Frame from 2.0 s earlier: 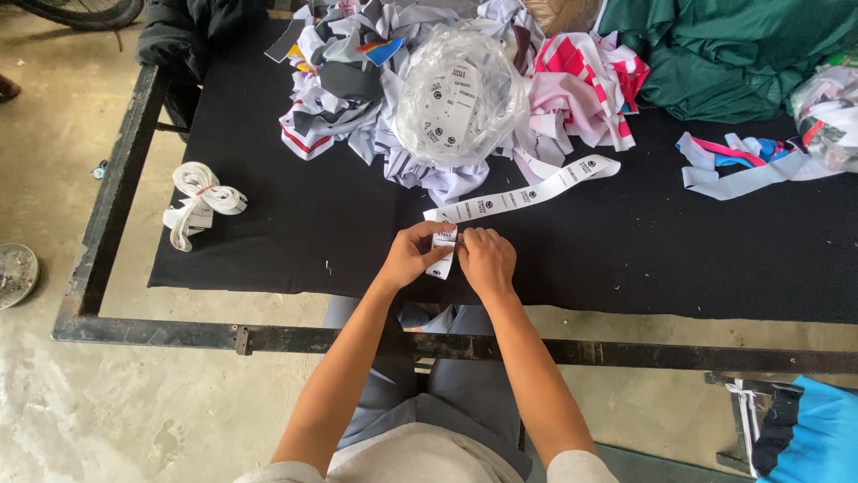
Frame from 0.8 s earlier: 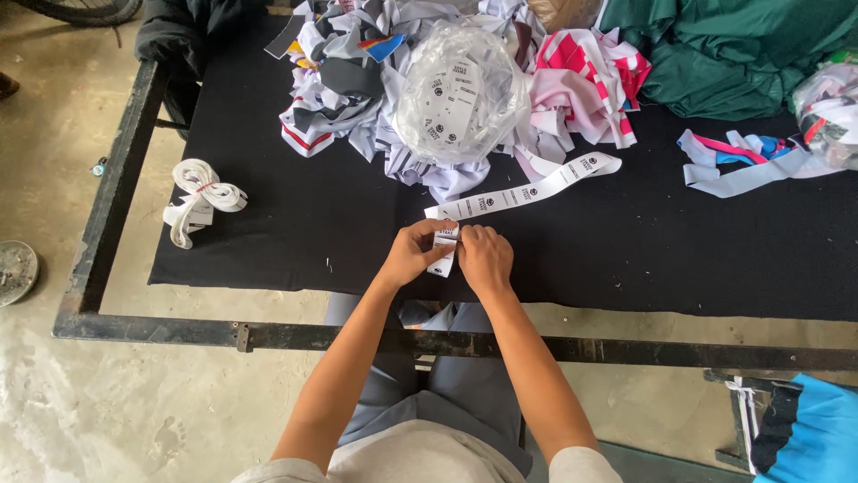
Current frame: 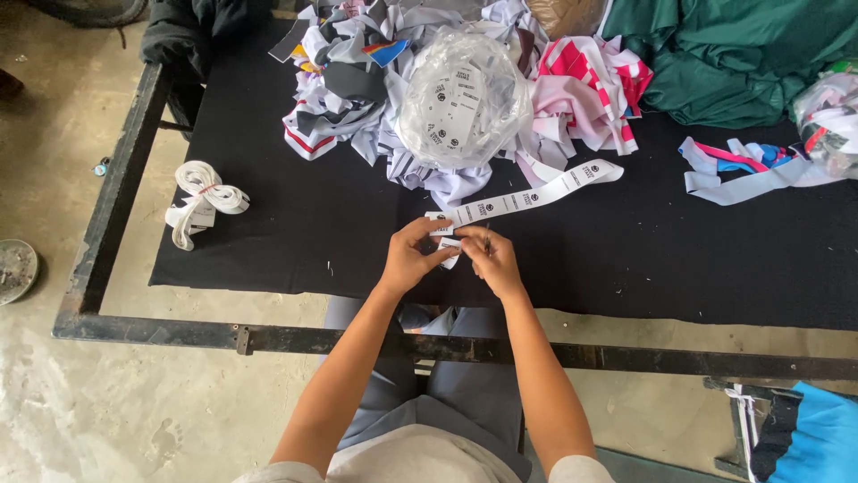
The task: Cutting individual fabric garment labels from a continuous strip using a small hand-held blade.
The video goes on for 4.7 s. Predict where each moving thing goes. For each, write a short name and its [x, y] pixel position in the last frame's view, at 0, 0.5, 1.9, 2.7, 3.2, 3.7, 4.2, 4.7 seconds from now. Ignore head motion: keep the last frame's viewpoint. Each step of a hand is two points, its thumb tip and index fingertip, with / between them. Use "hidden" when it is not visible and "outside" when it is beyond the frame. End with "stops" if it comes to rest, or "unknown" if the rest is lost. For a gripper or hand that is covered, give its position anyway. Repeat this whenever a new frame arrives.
long white printed label strip: [520, 200] [523, 199] [482, 207] [497, 202] [490, 206] [518, 199] stops
single white garment label: [449, 251] [456, 248] [451, 129] hidden hidden hidden hidden hidden
small red-handled thread snips: [485, 246] [500, 237] [446, 96] [444, 117] [443, 120] [448, 191] [452, 258] [452, 263]
left hand: [456, 253]/[449, 223] [462, 254]/[456, 228] [446, 239]/[450, 234] [446, 241]/[448, 237] [445, 241]/[448, 237] [438, 231]/[440, 227] [430, 229]/[425, 207] [438, 239]/[430, 204]
right hand: [464, 243]/[461, 235] [475, 235]/[471, 233] [456, 104]/[458, 103] [458, 130]/[449, 136] [456, 134]/[441, 123] [469, 215]/[453, 207] [461, 253]/[441, 224] [461, 253]/[437, 224]

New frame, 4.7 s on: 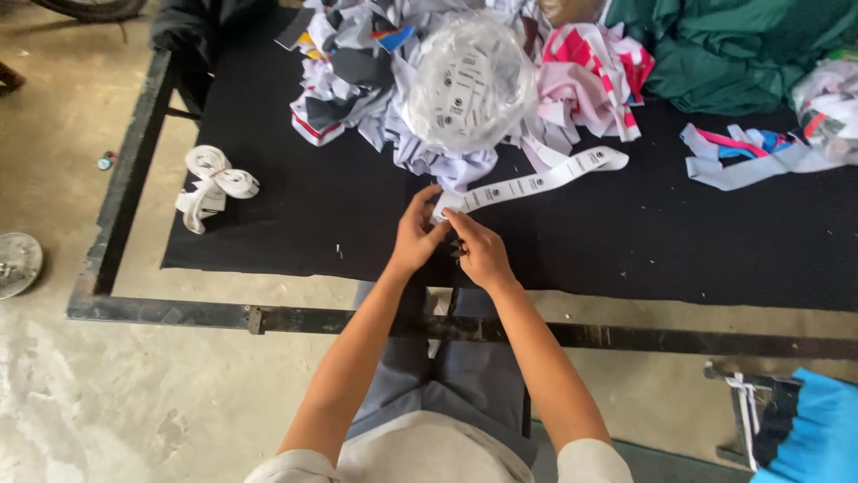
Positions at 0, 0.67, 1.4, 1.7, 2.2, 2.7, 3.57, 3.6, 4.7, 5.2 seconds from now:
long white printed label strip: [526, 185] [520, 188] [522, 190] [524, 183] [527, 182] [518, 203] [499, 204] [499, 204] [495, 191] [486, 192]
small red-handled thread snips: [459, 248] [528, 227] [566, 233] [458, 246] [467, 241] [491, 230] [558, 233] [559, 233] [495, 235] [494, 238]
left hand: [445, 224]/[436, 190] [456, 235]/[458, 208] [439, 211]/[431, 201] [448, 222]/[440, 204] [456, 224]/[453, 216] [438, 218]/[441, 197] [373, 202]/[369, 188] [371, 203]/[367, 189] [459, 227]/[447, 183] [461, 225]/[458, 217]
right hand: [467, 238]/[444, 209] [514, 216]/[533, 186] [550, 217]/[551, 197] [457, 245]/[447, 204] [463, 235]/[455, 201] [484, 219]/[488, 183] [544, 219]/[559, 197] [546, 220]/[560, 199] [474, 228]/[462, 200] [475, 234]/[458, 204]

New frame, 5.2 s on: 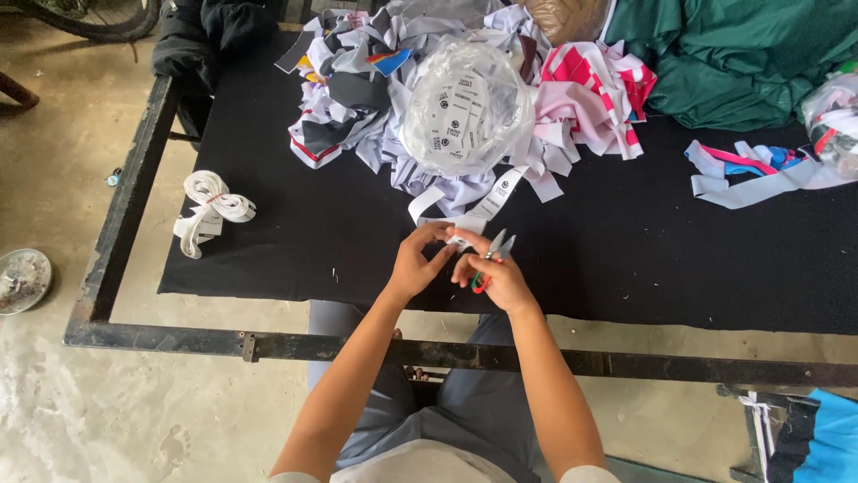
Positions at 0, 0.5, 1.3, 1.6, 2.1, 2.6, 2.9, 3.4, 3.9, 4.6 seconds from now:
long white printed label strip: [483, 213] [498, 226] [496, 268] [496, 267] [503, 238] [483, 234] [475, 218] [487, 227] [486, 223] [480, 210]
small red-handled thread snips: [491, 260] [552, 251] [519, 249] [537, 240] [512, 257] [508, 256] [512, 253] [521, 248] [502, 245] [473, 266]
left hand: [458, 246]/[454, 239] [429, 232]/[431, 236] [461, 248]/[459, 240] [471, 258]/[467, 242] [480, 271]/[477, 242] [470, 260]/[464, 255] [453, 239]/[454, 242] [449, 245]/[446, 221] [438, 234]/[431, 210] [441, 237]/[433, 208]
right hand: [471, 257]/[454, 225] [552, 231]/[556, 204] [540, 219]/[512, 222] [520, 225]/[507, 226] [485, 241]/[517, 223] [499, 243]/[508, 214] [467, 253]/[464, 225] [507, 231]/[516, 203] [490, 242]/[506, 207] [455, 260]/[462, 223]

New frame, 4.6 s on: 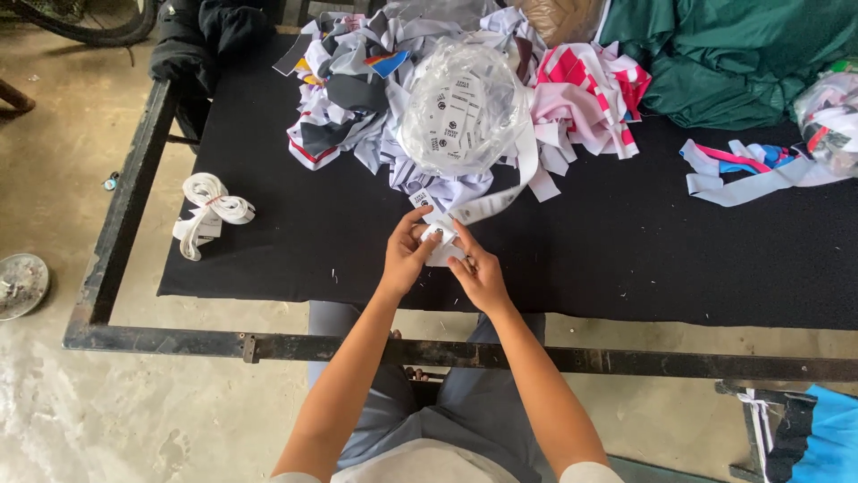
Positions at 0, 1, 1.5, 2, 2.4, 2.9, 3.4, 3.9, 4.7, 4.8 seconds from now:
long white printed label strip: [476, 211] [477, 224] [494, 228] [504, 233] [495, 240] [509, 248] [511, 249] [517, 250] stops
small red-handled thread snips: [469, 266] [505, 251] [565, 247] [570, 250] [520, 247] [466, 273] [473, 267] [480, 263] [486, 257] [487, 256]
left hand: [438, 238]/[429, 209] [447, 248]/[443, 222] [425, 236]/[418, 218] [411, 223]/[403, 214] [417, 221]/[406, 215] [421, 223]/[416, 223] [431, 226]/[426, 225] [449, 243]/[446, 238] [454, 246]/[444, 207] [451, 250]/[442, 209]
right hand: [451, 260]/[458, 224] [490, 242]/[492, 217] [553, 234]/[565, 215] [568, 237]/[582, 223] [508, 235]/[513, 218] [447, 278]/[423, 248] [456, 270]/[441, 237] [468, 250]/[459, 219] [470, 255]/[456, 229] [470, 254]/[457, 228]

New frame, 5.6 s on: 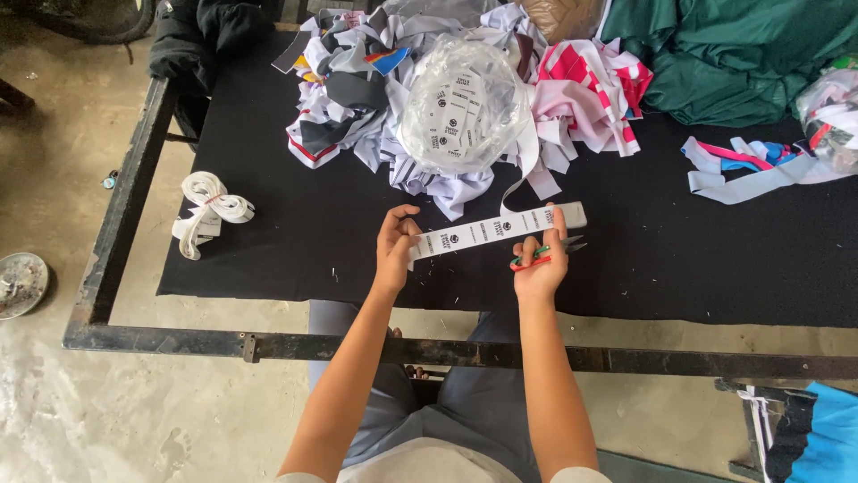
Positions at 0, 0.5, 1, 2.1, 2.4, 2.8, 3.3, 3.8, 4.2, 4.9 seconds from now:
long white printed label strip: [503, 228] [494, 232] [499, 245] [523, 221] [571, 188] [522, 195] [518, 198] [506, 209] [524, 235] [514, 229]
small red-handled thread snips: [547, 252] [499, 253] [464, 271] [589, 187] [690, 109] [597, 167] [464, 260] [512, 252] [544, 242] [515, 243]
left hand: [415, 237]/[415, 211] [408, 229]/[407, 208] [437, 240]/[439, 227] [465, 279]/[474, 261] [467, 290]/[478, 266] [453, 255]/[456, 235] [453, 256]/[443, 215] [461, 266]/[457, 233] [461, 271]/[463, 248] [422, 223]/[422, 216]
right hand: [554, 229]/[562, 204] [484, 239]/[497, 217] [450, 266]/[465, 228] [566, 172]/[559, 159] [648, 87]/[641, 89] [562, 190]/[593, 150] [456, 254]/[451, 240] [509, 238]/[500, 231] [541, 240]/[539, 219] [506, 247]/[517, 220]

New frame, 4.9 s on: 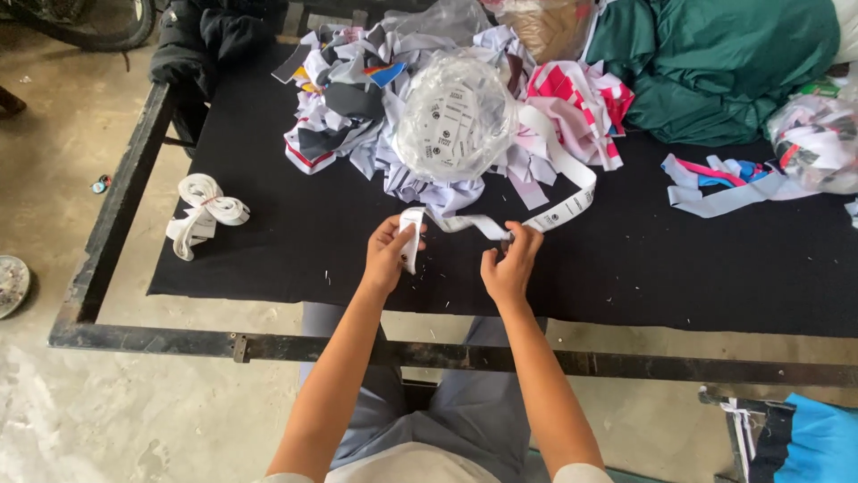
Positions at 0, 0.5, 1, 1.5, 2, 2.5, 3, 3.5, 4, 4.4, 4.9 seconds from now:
long white printed label strip: [503, 233] [509, 226] [508, 226] [510, 212] [510, 209] [506, 219] stops
small red-handled thread snips: [504, 247] [454, 286] [466, 272] [488, 259] [482, 258] [473, 256] [467, 258] stops
left hand: [414, 226]/[415, 219] [414, 221]/[411, 220] [424, 228]/[412, 222] [423, 235]/[414, 214] [431, 250]/[430, 226] [449, 270]/[457, 242] stops
right hand: [496, 250]/[506, 225] [441, 274]/[436, 258] [445, 264]/[440, 264] [469, 246]/[466, 242] [472, 244]/[476, 246] [471, 245]/[479, 257] [470, 255]/[473, 257] [474, 256]/[473, 259] [471, 259]/[472, 254] [471, 259]/[471, 241] [473, 256]/[472, 233]

